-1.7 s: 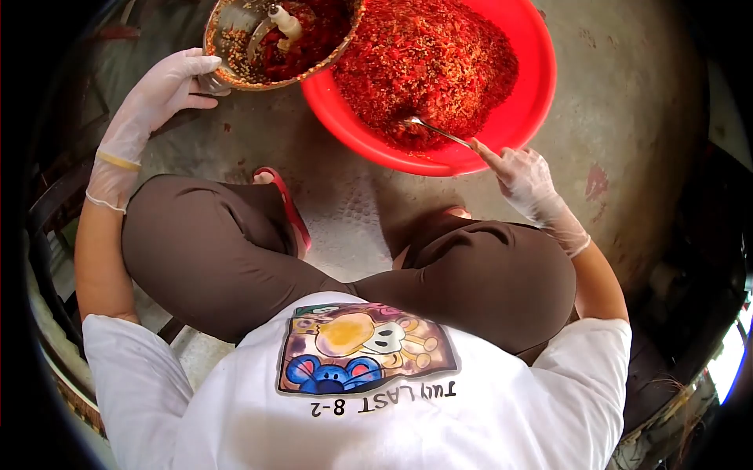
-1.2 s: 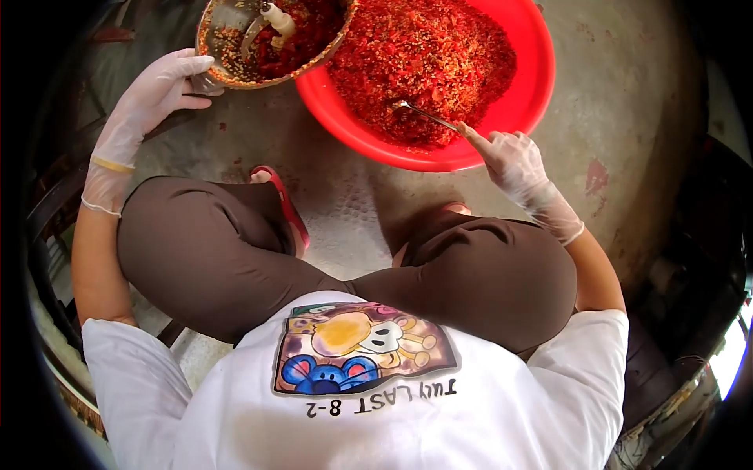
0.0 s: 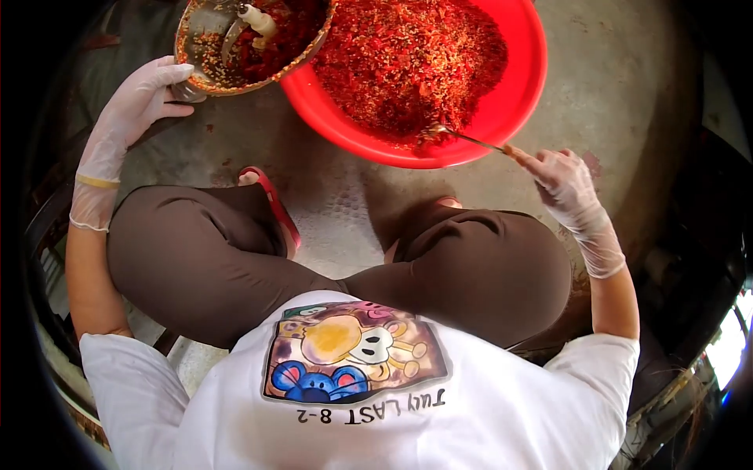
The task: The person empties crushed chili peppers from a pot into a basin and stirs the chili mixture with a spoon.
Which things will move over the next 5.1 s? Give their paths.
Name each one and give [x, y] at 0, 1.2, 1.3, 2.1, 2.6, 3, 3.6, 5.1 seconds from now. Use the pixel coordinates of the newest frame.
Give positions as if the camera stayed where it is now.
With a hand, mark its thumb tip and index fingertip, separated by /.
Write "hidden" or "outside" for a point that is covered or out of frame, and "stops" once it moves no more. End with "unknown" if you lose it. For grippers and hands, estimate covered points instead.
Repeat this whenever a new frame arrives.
long metal spoon: [473, 140] [438, 127] [444, 129] [516, 122] [466, 148] [435, 125] [442, 138] [467, 126]
right hand: [538, 170]/[509, 147] [497, 156]/[468, 131] [502, 157]/[473, 133] [547, 177]/[542, 149] [512, 198]/[499, 167] [483, 155]/[460, 128] [497, 170]/[471, 142] [510, 136]/[495, 139]

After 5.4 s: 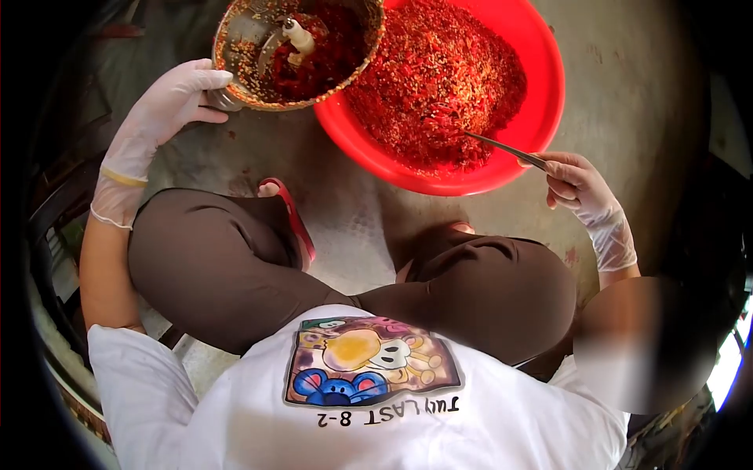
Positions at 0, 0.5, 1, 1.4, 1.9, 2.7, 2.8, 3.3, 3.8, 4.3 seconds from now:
long metal spoon: [494, 143] [510, 13] outside [468, 135] [481, 175] [492, 173] [485, 172] [501, 180] [459, 157] [454, 153]
right hand: [551, 161]/[527, 165] [614, 90]/[571, 73] [468, 55]/[438, 10] [517, 177]/[505, 152] [527, 207]/[507, 184] [527, 217]/[520, 192] [524, 213]/[515, 188] [532, 220]/[526, 201] [500, 191]/[481, 164] [502, 189]/[482, 161]

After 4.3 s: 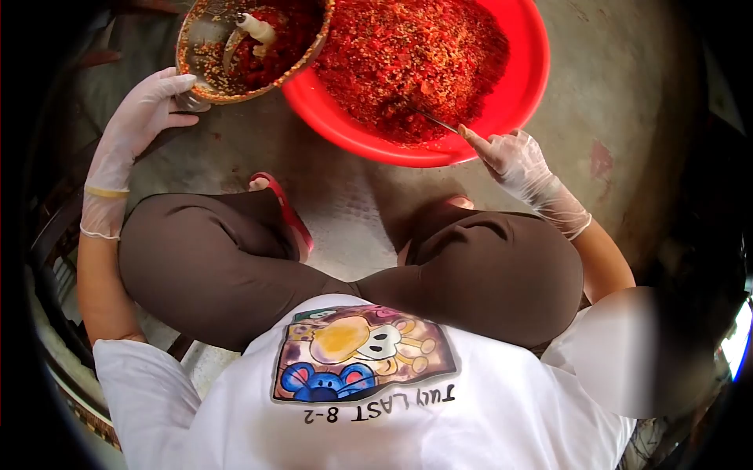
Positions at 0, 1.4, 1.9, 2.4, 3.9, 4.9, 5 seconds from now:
long metal spoon: [435, 121] [468, 134] [471, 127] outside [478, 143] [447, 119] [440, 120]
right hand: [491, 154]/[466, 126] [513, 162]/[501, 148] [522, 143]/[504, 146] [604, 60]/[556, 49] [520, 189]/[510, 165] [496, 160]/[475, 133] [488, 160]/[468, 132]

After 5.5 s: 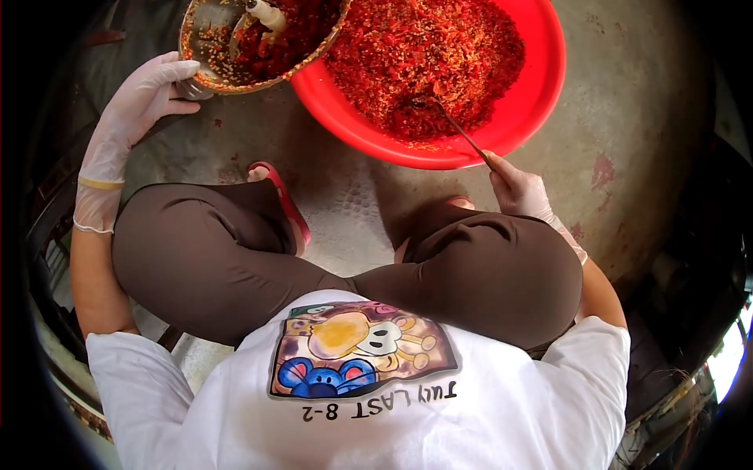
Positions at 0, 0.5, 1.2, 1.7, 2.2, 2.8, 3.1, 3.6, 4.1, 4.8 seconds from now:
metal chopper pot with blade: [265, 29] [263, 30] [265, 30] [265, 31] [265, 31] [266, 31] [267, 30] [266, 25] [257, 12] [263, 17]
long metal spoon: [461, 132] [478, 137] [451, 134] [446, 133] [447, 138] [468, 142] [466, 140] [476, 128] outside outside
right hand: [494, 176]/[487, 154] [512, 172]/[506, 159] [485, 168]/[475, 147] [483, 173]/[471, 148] [486, 180]/[472, 152] [507, 179]/[497, 165] [509, 154]/[494, 157] [533, 152]/[513, 151] [628, 49]/[569, 24] [556, 72]/[549, 35]

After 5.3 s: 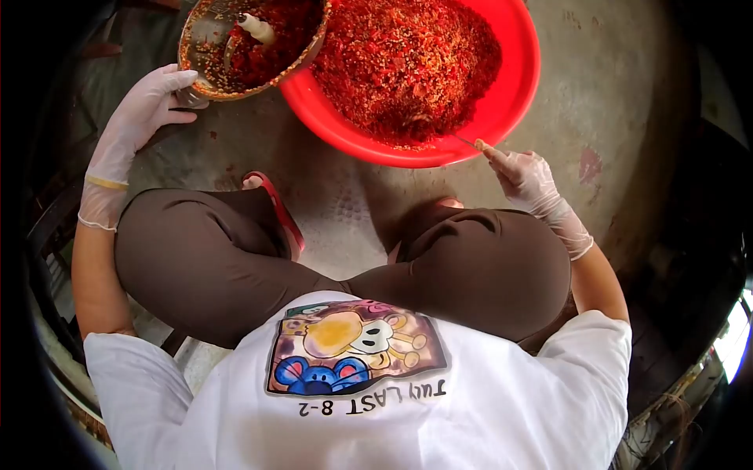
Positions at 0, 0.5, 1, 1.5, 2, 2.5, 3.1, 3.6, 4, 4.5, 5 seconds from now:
long metal spoon: [454, 135] [485, 128] [483, 138] [484, 143] [467, 133] [458, 143] [429, 125] [433, 135] [433, 138] [445, 119] outside
right hand: [503, 165]/[484, 143] [529, 163]/[515, 142] [520, 176]/[513, 158] [517, 177]/[514, 164] [501, 169]/[495, 151] [494, 175]/[485, 157] [468, 160]/[455, 137] [470, 164]/[463, 149] [471, 158]/[462, 152] [505, 133]/[482, 136] outside

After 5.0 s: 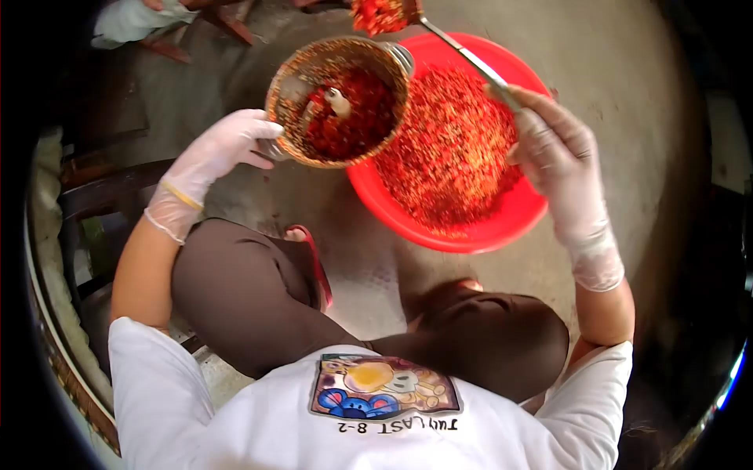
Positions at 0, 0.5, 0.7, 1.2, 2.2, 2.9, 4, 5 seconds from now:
long metal spoon: [454, 46] [479, 66] [497, 131] [482, 144] [504, 182] [499, 105] [469, 95] [423, 168]
right hand: [518, 116]/[503, 96] [518, 145]/[512, 109] [531, 189]/[525, 158] [512, 184]/[506, 164] [544, 226]/[534, 198] [508, 134]/[510, 135] [483, 127]/[481, 105] [465, 193]/[445, 174]

